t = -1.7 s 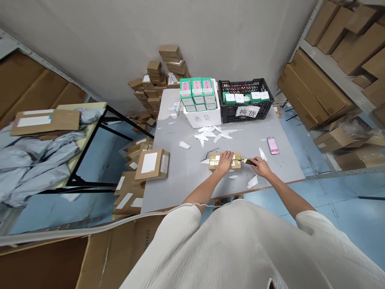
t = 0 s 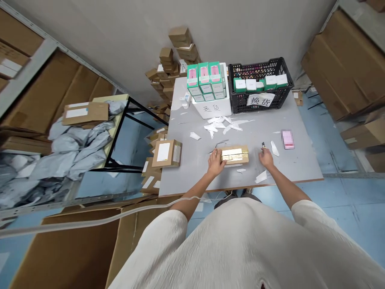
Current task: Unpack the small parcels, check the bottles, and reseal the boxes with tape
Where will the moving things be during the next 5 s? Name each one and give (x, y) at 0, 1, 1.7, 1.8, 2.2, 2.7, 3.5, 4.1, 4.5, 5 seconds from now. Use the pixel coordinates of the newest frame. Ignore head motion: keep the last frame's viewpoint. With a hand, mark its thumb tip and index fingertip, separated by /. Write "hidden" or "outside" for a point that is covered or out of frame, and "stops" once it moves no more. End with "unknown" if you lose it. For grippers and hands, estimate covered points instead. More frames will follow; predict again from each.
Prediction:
black and yellow utility knife: (263, 151) (258, 158) stops
left hand: (225, 160)/(222, 150) (222, 160)/(222, 152) (222, 160)/(222, 160) (221, 160)/(222, 162) (223, 167)/(232, 161) (220, 165)/(220, 151) (222, 166)/(223, 147) stops
right hand: (259, 152)/(261, 149) (248, 144)/(248, 141) (247, 147)/(244, 145) (247, 147)/(244, 145) (246, 152)/(245, 145) (241, 154)/(243, 146) (254, 154)/(253, 149) (233, 156)/(230, 153) (223, 161)/(223, 161) (224, 158)/(227, 157)

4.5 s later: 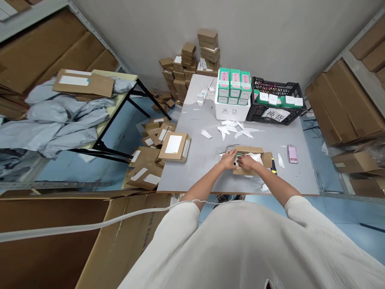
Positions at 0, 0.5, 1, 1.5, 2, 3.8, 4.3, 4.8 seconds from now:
small brown cardboard parcel: (248, 161) (249, 160) (249, 160) (248, 160) (248, 162) (248, 160) (248, 159) (243, 152)
green and white product box: (239, 162) (238, 159) (237, 161) (238, 160) (243, 153) hidden (271, 149) (271, 149)
left hand: (237, 169)/(238, 150) (238, 169)/(238, 150) (238, 170)/(238, 149) (238, 171)/(238, 150) (238, 170)/(238, 147) (239, 169)/(236, 162) (239, 169)/(235, 165) (234, 162)/(232, 163)
right hand: (239, 164)/(237, 165) (239, 161)/(241, 161) (239, 166)/(237, 155) (240, 166)/(239, 156) (247, 159)/(247, 150) unknown

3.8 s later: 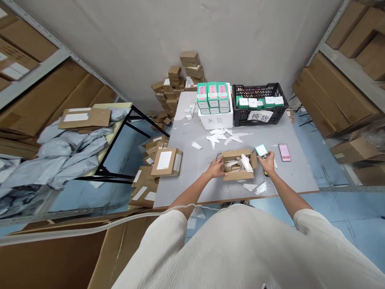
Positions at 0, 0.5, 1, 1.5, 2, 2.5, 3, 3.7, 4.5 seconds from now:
small brown cardboard parcel: (238, 165) (237, 164) (231, 157) (218, 146) (214, 143) stops
green and white product box: hidden (259, 150) (259, 150) (259, 150) (259, 150) (258, 150) (252, 152) (245, 160) (246, 156)
left hand: (227, 176)/(224, 169) (227, 176)/(223, 172) (220, 170)/(219, 171) (206, 156)/(206, 157) (204, 151)/(208, 149) (237, 157)/(241, 151) (251, 159)/(249, 145) (240, 170)/(240, 159) (243, 165)/(241, 155)

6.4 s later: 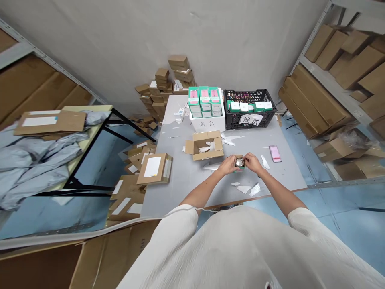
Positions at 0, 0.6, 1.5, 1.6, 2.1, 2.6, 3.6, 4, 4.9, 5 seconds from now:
light blue bottle with silver lid: (239, 162) (239, 162) (239, 158) (241, 157) (242, 151) stops
left hand: (239, 169)/(237, 162) (237, 169)/(237, 163) (236, 170)/(236, 155) (236, 170)/(236, 155) (242, 162)/(238, 151) (240, 155)/(237, 146) (240, 154)/(237, 146) (241, 154)/(236, 145) (237, 146)/(238, 151) (237, 146)/(238, 151)
right hand: (247, 160)/(242, 160) (240, 164)/(241, 161) (241, 158)/(242, 153) (243, 155)/(243, 149) (244, 144)/(249, 138) (244, 150)/(240, 146) (244, 150)/(245, 148) stops

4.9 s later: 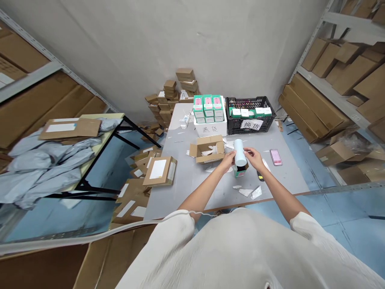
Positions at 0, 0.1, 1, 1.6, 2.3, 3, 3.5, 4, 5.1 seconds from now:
light blue bottle with silver lid: (239, 153) (240, 153) (241, 155) (244, 157) (244, 161) (242, 165) (242, 166) hidden hidden
left hand: (237, 148)/(239, 153) (237, 148)/(239, 153) (244, 164)/(242, 152) (241, 168)/(240, 154) (236, 168)/(236, 162) (235, 170)/(235, 164) (235, 166)/(233, 161) (237, 168)/(237, 163) (238, 170)/(240, 166)
right hand: (243, 152)/(243, 150) (243, 152)/(243, 150) (241, 159)/(242, 143) (244, 159)/(247, 146) (242, 165)/(245, 154) (240, 171)/(243, 161) (249, 161)/(249, 159) (246, 166)/(246, 161) (246, 170)/(243, 166)

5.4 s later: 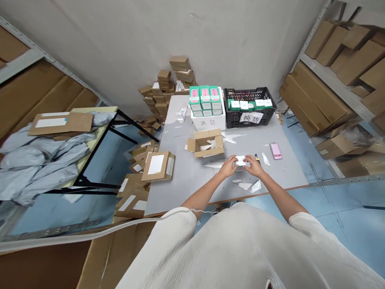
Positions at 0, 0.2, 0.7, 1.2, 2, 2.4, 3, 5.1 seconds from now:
green and white product box: (240, 162) (240, 163) (237, 165) (230, 169) (235, 145) (242, 116) (235, 93) (228, 105)
left hand: (237, 166)/(238, 162) (236, 169)/(238, 162) (233, 171)/(236, 165) (226, 175)/(229, 169) (232, 153)/(233, 141) (241, 129)/(240, 114) (237, 109)/(233, 95) (198, 159)/(194, 148)
right hand: (244, 166)/(243, 162) (244, 168)/(243, 163) (240, 170)/(239, 165) (235, 173)/(233, 169) (240, 150)/(239, 145) (247, 123)/(247, 119) (239, 99)/(237, 94) unknown

